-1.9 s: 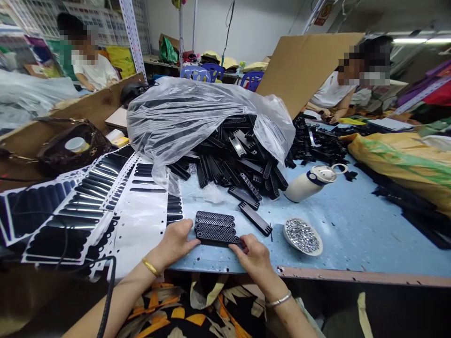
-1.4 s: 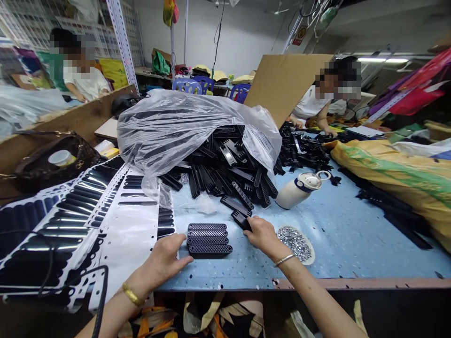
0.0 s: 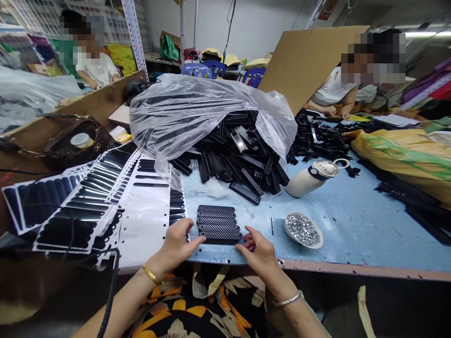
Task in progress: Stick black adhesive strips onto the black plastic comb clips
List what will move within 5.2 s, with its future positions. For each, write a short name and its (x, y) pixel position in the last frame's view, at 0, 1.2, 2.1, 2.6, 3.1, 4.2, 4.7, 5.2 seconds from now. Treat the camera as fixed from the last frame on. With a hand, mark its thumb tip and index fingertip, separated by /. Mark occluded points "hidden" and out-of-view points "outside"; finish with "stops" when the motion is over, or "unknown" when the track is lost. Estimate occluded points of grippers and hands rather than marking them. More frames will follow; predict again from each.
pinch of small silver studs: hidden hidden hidden (300, 228) (306, 223) (218, 212) stops
left hand: (199, 232)/(195, 226) (205, 203)/(209, 199) (191, 206)/(188, 196) (187, 210)/(182, 199) (182, 212)/(181, 200) (202, 205)/(207, 203) (205, 196)/(208, 198) (206, 206)/(209, 210)
right hand: (238, 241)/(240, 229) (241, 207)/(231, 206) (301, 224)/(298, 224) (299, 228)/(295, 225) (310, 224)/(304, 225) (225, 207)/(223, 211) (238, 206)/(234, 208) (237, 217)/(224, 210)

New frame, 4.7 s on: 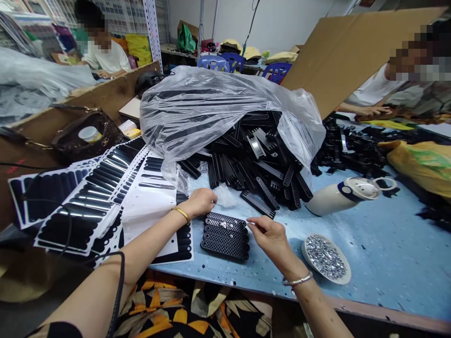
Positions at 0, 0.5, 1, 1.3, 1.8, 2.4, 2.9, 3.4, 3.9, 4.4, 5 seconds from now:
left hand: (212, 203)/(215, 206) (212, 216)/(215, 221) (206, 215)/(214, 214) (200, 224)/(211, 218) (200, 225)/(215, 217) (201, 225)/(214, 219) (202, 225)/(214, 220) (203, 223)/(213, 220) (205, 223)/(211, 220) (205, 222)/(211, 220) (203, 225)/(216, 217)
right hand: (249, 221)/(244, 221) (246, 233)/(232, 222) (249, 233)/(236, 221) (251, 236)/(237, 222) (251, 233)/(240, 223) (255, 233)/(245, 222) (254, 233)/(243, 221) (256, 236)/(244, 224) (254, 233)/(243, 222) (257, 233)/(243, 223) (255, 238)/(243, 223)

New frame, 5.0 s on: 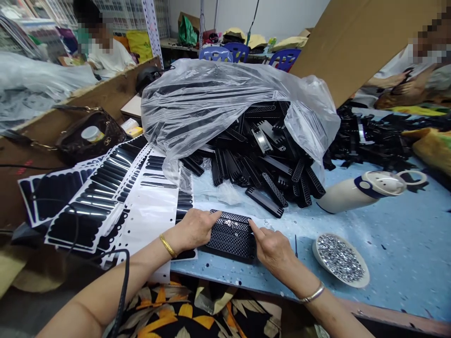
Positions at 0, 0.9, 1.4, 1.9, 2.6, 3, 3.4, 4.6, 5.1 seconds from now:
left hand: (206, 224)/(220, 216) (207, 222)/(217, 215) (223, 219)/(224, 222) (216, 224)/(220, 223) (203, 231)/(219, 222) (203, 232)/(219, 222) (195, 226)/(212, 221) (224, 225)/(217, 225) (220, 229)/(215, 235)
right hand: (262, 237)/(249, 222) (257, 228)/(246, 220) (241, 226)/(235, 228) (255, 234)/(246, 227) (270, 252)/(250, 231) (266, 250)/(248, 230) (265, 247)/(249, 230) (254, 252)/(235, 235) (268, 255)/(250, 239)

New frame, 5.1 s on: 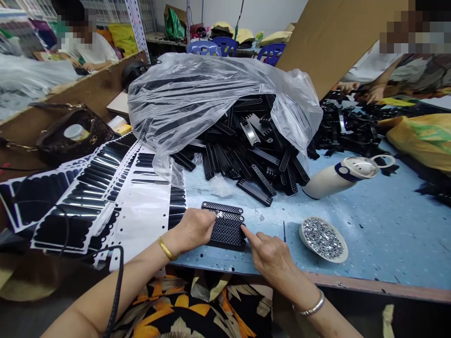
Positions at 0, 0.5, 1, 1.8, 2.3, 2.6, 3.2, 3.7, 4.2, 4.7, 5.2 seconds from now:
left hand: (212, 220)/(209, 226) (212, 215)/(210, 221) (199, 230)/(214, 220) (190, 231)/(206, 220) (203, 222)/(209, 220) (218, 219)/(213, 221) (214, 216)/(213, 221) (210, 270)/(207, 274) (207, 258)/(205, 267) (213, 253)/(214, 258) (223, 216)/(219, 220)
right hand: (258, 240)/(242, 227) (259, 240)/(242, 227) (257, 241)/(242, 228) (254, 239)/(240, 227) (243, 227)/(236, 224) (226, 218)/(226, 222) (241, 223)/(236, 225) (246, 233)/(242, 234) (248, 242)/(241, 233) (246, 236)/(244, 239) (247, 232)/(243, 242)

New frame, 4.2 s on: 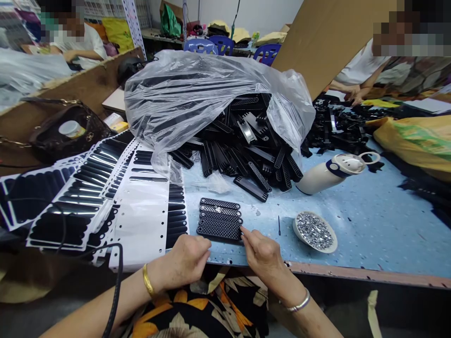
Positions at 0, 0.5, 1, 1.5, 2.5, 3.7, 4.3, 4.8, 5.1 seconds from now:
thin black stick: (279, 225) (279, 225) (279, 225) (279, 225) (269, 237) (249, 231) (256, 233) (279, 232) (276, 231)
left hand: (206, 252)/(205, 260) (212, 247)/(213, 252) (221, 212)/(218, 215) (219, 212)/(219, 216) (207, 221)/(209, 226) (233, 230)/(228, 237) (230, 228)/(231, 234) unknown
right hand: (245, 235)/(238, 228) (243, 230)/(242, 233) (244, 226)/(241, 236) (264, 223)/(261, 225) (275, 244)/(268, 237) (254, 231)/(248, 235) (262, 233)/(254, 235) (280, 247)/(272, 238) (250, 245)/(238, 227)

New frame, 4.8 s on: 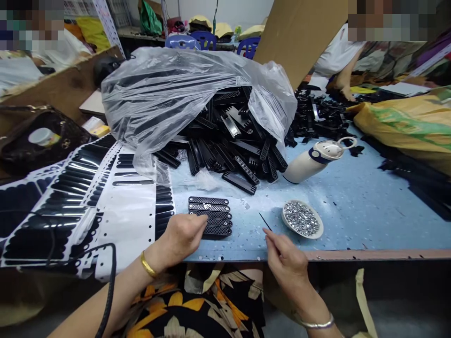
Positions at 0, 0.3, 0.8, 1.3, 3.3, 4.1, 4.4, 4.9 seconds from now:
right hand: (267, 237)/(260, 229) (238, 238)/(225, 222) (238, 235)/(226, 223) (234, 231)/(224, 223) (214, 207)/(211, 205) (211, 204)/(210, 210) (217, 206)/(215, 211) (225, 229)/(220, 233)

